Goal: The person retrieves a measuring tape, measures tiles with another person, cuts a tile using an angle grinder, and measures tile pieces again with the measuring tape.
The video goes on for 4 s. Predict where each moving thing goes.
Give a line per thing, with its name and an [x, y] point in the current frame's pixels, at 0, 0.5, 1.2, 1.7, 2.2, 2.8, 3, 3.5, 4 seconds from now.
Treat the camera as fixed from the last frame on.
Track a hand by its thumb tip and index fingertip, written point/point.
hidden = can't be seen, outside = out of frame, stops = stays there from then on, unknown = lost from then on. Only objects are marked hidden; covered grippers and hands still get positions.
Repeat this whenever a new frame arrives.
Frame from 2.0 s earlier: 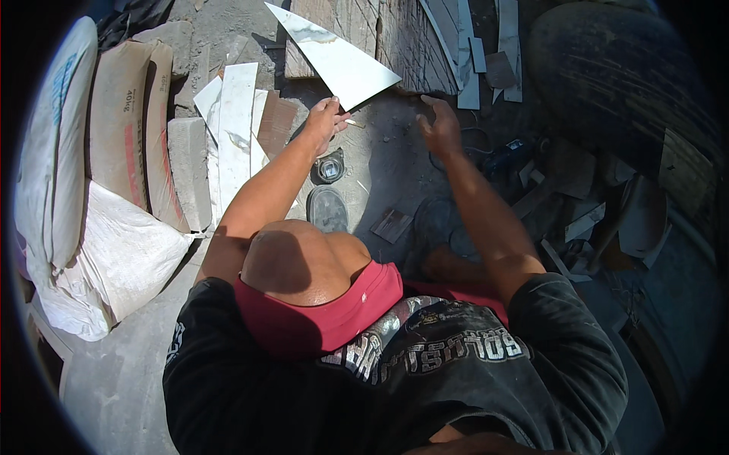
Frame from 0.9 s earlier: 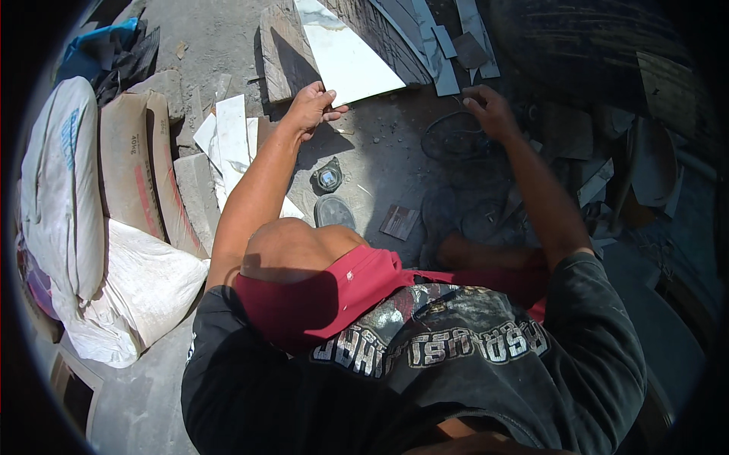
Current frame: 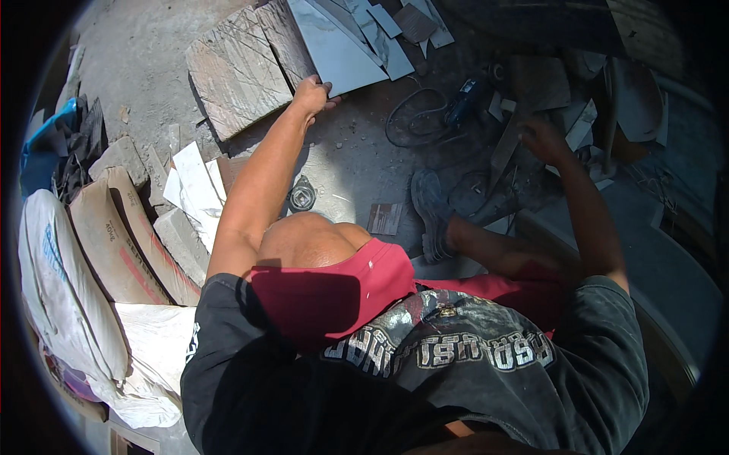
triangular white marble tile: [334, 51] [339, 40] stops
blue angle grinder: [467, 98] [467, 98] [467, 98] [476, 105] [564, 102] [615, 62] [588, 54] [560, 50] [533, 40]
left hand: [331, 83]/[331, 82] [331, 69]/[330, 68] [264, 82]/[252, 96] [382, 129]/[364, 126] [544, 155]/[525, 118] [602, 132]/[555, 76] [581, 123]/[528, 78] [560, 107]/[509, 76] [540, 93]/[486, 72]
right hand: [522, 138]/[521, 127] [538, 163]/[537, 149] [484, 131]/[485, 125] [460, 95]/[458, 96] [546, 115]/[516, 86] [609, 22]/[606, 13] [576, 14]/[613, 25] [530, 12]/[571, 17] outside

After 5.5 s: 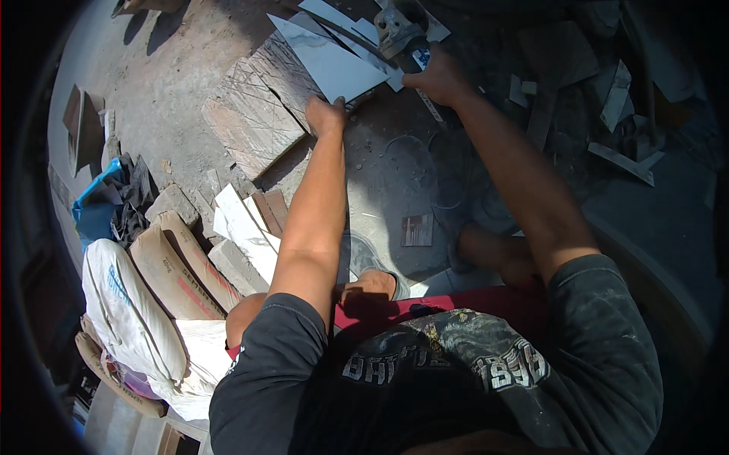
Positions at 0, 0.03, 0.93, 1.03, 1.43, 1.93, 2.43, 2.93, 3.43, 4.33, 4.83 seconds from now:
triangular white marble tile: [334, 65] [334, 65] [348, 48] stops
blue angle grinder: [412, 48] [410, 48] [337, 70] [336, 71] [338, 76] [373, 92] [401, 106] [346, 71] [336, 65] stops
left hand: [340, 99]/[323, 100] [342, 99]/[324, 100] [309, 80]/[295, 51] [309, 79]/[295, 49] [314, 87]/[298, 53] [329, 82]/[302, 47] unknown
right hand: [406, 80]/[427, 54] [401, 80]/[422, 54] [344, 93]/[358, 70] [344, 94]/[358, 71] [345, 100]/[359, 77] [377, 117]/[392, 92] [400, 132]/[419, 104] [354, 97]/[368, 73] [344, 87]/[357, 66] stops

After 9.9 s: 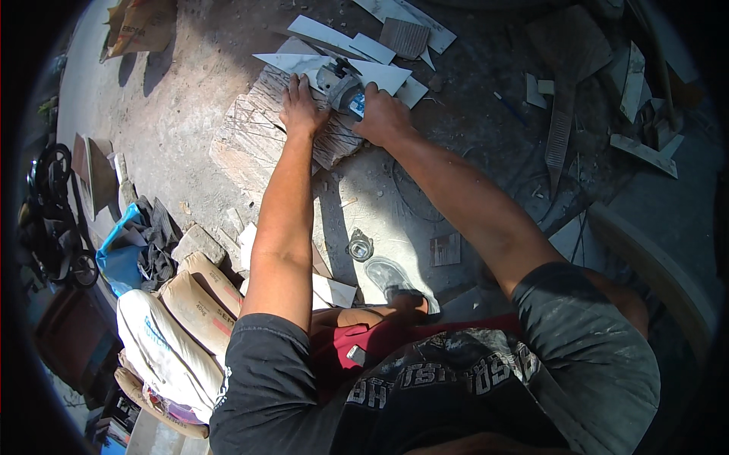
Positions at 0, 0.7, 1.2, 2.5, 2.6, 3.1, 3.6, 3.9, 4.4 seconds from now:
blue angle grinder: [352, 98] [357, 101] [359, 103] [368, 107] [369, 108] [374, 111] [379, 114] [381, 115] [383, 119]
right hand: [361, 126]/[375, 95] [362, 128]/[378, 98] [365, 130]/[381, 100] [374, 135]/[389, 106] [376, 135]/[390, 107] [379, 139]/[394, 108] [385, 140]/[398, 111] [387, 140]/[400, 113] [390, 144]/[403, 115]

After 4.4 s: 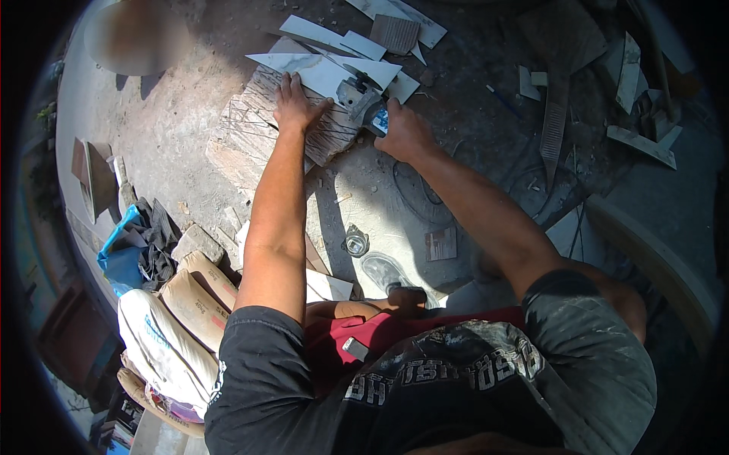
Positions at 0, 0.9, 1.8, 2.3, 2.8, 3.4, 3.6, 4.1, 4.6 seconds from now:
blue angle grinder: [376, 114] [383, 118] [423, 134] [415, 108] [323, 76] stops
right hand: [383, 139]/[396, 110] [389, 142]/[401, 111] [421, 163]/[441, 129] [407, 136]/[432, 102] [333, 104]/[347, 73] [326, 105]/[340, 75] stops

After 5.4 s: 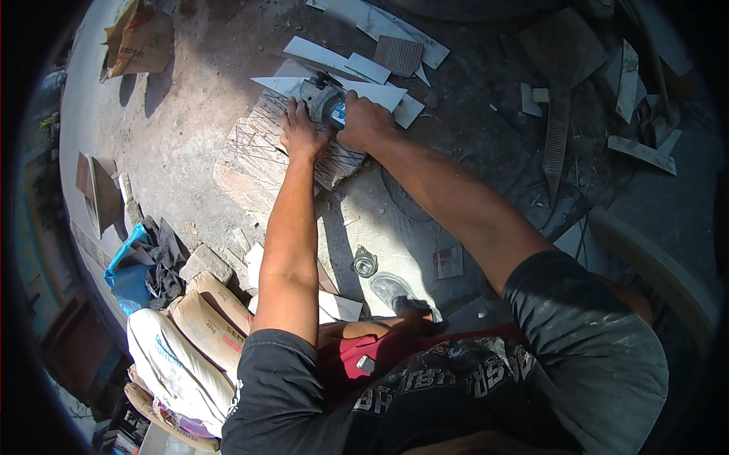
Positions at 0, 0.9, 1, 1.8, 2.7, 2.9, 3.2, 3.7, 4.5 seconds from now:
blue angle grinder: [334, 108] [333, 107] [333, 108] [338, 112] [345, 114] [347, 114] [352, 117] [357, 120] [365, 123]
right hand: [346, 133]/[357, 104] [344, 133]/[357, 103] [344, 134]/[357, 103] [350, 138]/[362, 108] [354, 140]/[367, 110] [355, 143]/[370, 111] [360, 144]/[373, 113] [364, 148]/[379, 117] [371, 152]/[385, 121]

